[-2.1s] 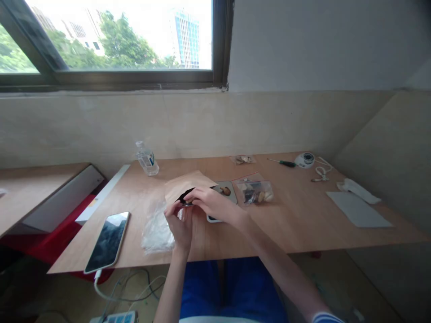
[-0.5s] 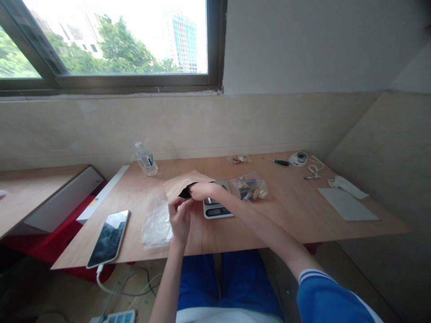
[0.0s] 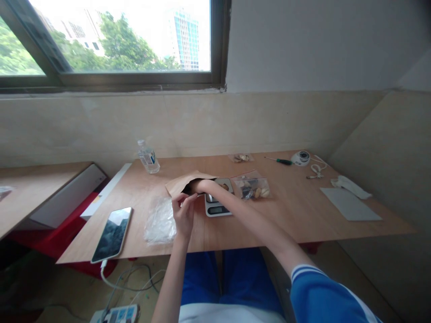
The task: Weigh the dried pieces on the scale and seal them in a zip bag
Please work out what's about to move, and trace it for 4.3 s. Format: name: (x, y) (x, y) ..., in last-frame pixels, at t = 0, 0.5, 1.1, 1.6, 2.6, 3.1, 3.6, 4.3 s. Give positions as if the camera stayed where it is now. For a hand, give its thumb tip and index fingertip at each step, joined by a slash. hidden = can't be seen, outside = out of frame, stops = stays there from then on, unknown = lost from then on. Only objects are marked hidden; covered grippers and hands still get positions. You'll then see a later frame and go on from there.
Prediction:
left hand: (192, 200)/(196, 195) (193, 201)/(189, 197) (190, 194)/(183, 197) (190, 195)/(183, 197) (192, 200)/(194, 198) (194, 203)/(197, 201) (194, 203)/(198, 200) (188, 198)/(188, 196)

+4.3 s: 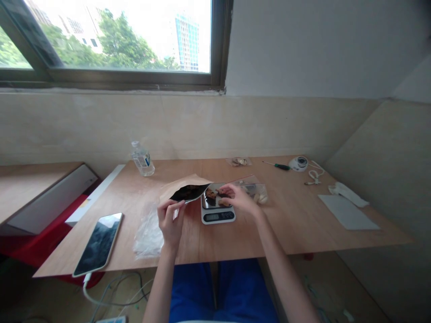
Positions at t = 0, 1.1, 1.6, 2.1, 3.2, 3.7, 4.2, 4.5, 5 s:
brown paper pouch with red label: (185, 188) (184, 189) (184, 189) (185, 189) (185, 187) (186, 186) (187, 185) (184, 176) (180, 172)
left hand: (183, 205)/(183, 203) (187, 209)/(191, 208) (187, 208)/(190, 207) (188, 207)/(190, 207) (185, 198)/(180, 201) (184, 198)/(180, 200) (184, 195)/(180, 198) (182, 181)/(176, 175) (178, 182)/(174, 172)
right hand: (222, 200)/(220, 191) (188, 202)/(186, 203) unknown

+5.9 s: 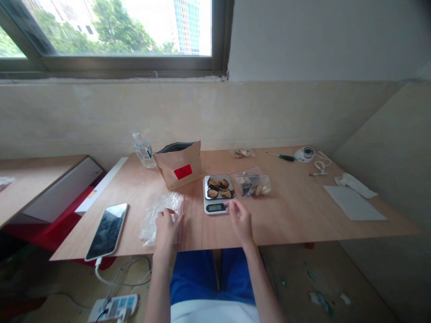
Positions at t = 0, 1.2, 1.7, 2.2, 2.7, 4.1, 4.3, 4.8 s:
clear zip bag: (166, 218) (195, 200) (193, 202) (195, 202) (192, 205) stops
tan dried slice: (226, 194) (226, 193) (227, 193) (203, 190) hidden hidden hidden hidden
dark-edged dried slice: (212, 193) (212, 193) (212, 193) (212, 193) (212, 193) (217, 187) (202, 191) hidden
left hand: (179, 214)/(175, 214) (185, 195)/(186, 199) (182, 197)/(185, 205) (188, 197)/(191, 202) (182, 199)/(184, 203) (185, 199)/(187, 202) (185, 199)/(188, 201) (182, 200)/(185, 203)
right hand: (231, 202)/(225, 206) (229, 195)/(227, 188) (227, 195)/(225, 189) (203, 196)/(201, 192) (212, 191)/(209, 186) (215, 187)/(216, 185) (206, 186)/(207, 180) (214, 188)/(217, 178)

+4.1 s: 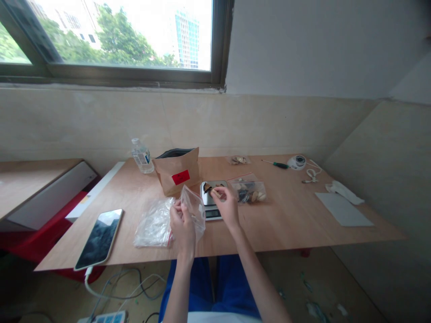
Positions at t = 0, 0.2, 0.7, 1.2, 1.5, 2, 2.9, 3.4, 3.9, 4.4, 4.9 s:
clear zip bag: (193, 212) (192, 211) (190, 211) (191, 212) (191, 212) (193, 213) (192, 213) (193, 212) (196, 213) (201, 207) (215, 205)
dark-edged dried slice: (214, 193) (200, 197) hidden hidden hidden hidden hidden hidden hidden hidden hidden
bunch of brown dried slices: hidden hidden (215, 190) (221, 191) (222, 190) (203, 193) (191, 211) (192, 211) (194, 213) hidden hidden
left hand: (183, 205)/(185, 208) (183, 205)/(185, 206) (180, 206)/(183, 209) (180, 206)/(183, 211) (181, 206)/(184, 211) (184, 206)/(187, 211) (175, 208)/(180, 211) (177, 206)/(182, 210) (179, 207)/(184, 209) (184, 207)/(188, 207) (199, 199)/(199, 197)
right hand: (213, 193)/(213, 191) (205, 191)/(205, 186) (211, 194)/(214, 184) (218, 190)/(219, 187) (221, 187)/(220, 185) (199, 194)/(197, 189) (210, 189)/(207, 183) (208, 186)/(207, 184) (210, 198)/(204, 194) (206, 221)/(211, 197) (234, 203)/(226, 194)

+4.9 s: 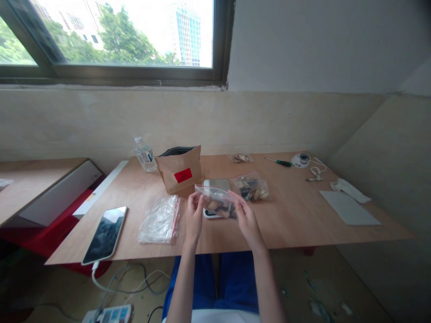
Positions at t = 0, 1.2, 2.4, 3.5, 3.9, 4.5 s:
clear zip bag: (218, 203) (221, 212) (223, 211) stops
left hand: (202, 197)/(202, 194) (198, 202)/(199, 206) (199, 202)/(200, 202) (200, 202)/(201, 202) (201, 203)/(202, 203) (204, 203)/(205, 205)
right hand: (237, 200)/(228, 192) (241, 200)/(235, 200) (244, 199)/(242, 199) (245, 199)/(242, 198) (250, 199)/(248, 199) (246, 199)/(244, 198)

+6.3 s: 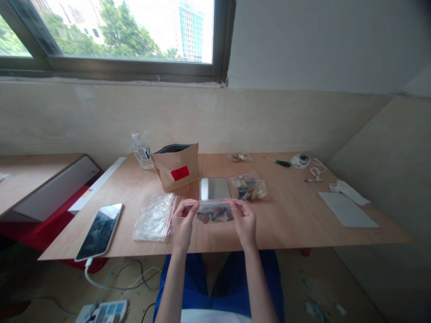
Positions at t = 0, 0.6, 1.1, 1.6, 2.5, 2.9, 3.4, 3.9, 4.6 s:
clear zip bag: (215, 212) (214, 211) (216, 214) (219, 215) (219, 215) (217, 216) (216, 215) (215, 217) (246, 206)
left hand: (198, 204)/(197, 205) (202, 206)/(203, 205) (203, 207)/(203, 206) (210, 208)/(211, 207) (215, 207)/(215, 206) (216, 208)/(216, 209) (214, 208)/(215, 209) (209, 207)/(212, 210) (178, 202)/(187, 205)
right hand: (231, 202)/(227, 202) (228, 204)/(228, 200) (227, 205)/(225, 205) (228, 206)/(227, 205) (222, 209)/(220, 205) (220, 207)/(219, 208) (217, 207)/(216, 208) (220, 206)/(216, 209) (259, 193)/(253, 194)

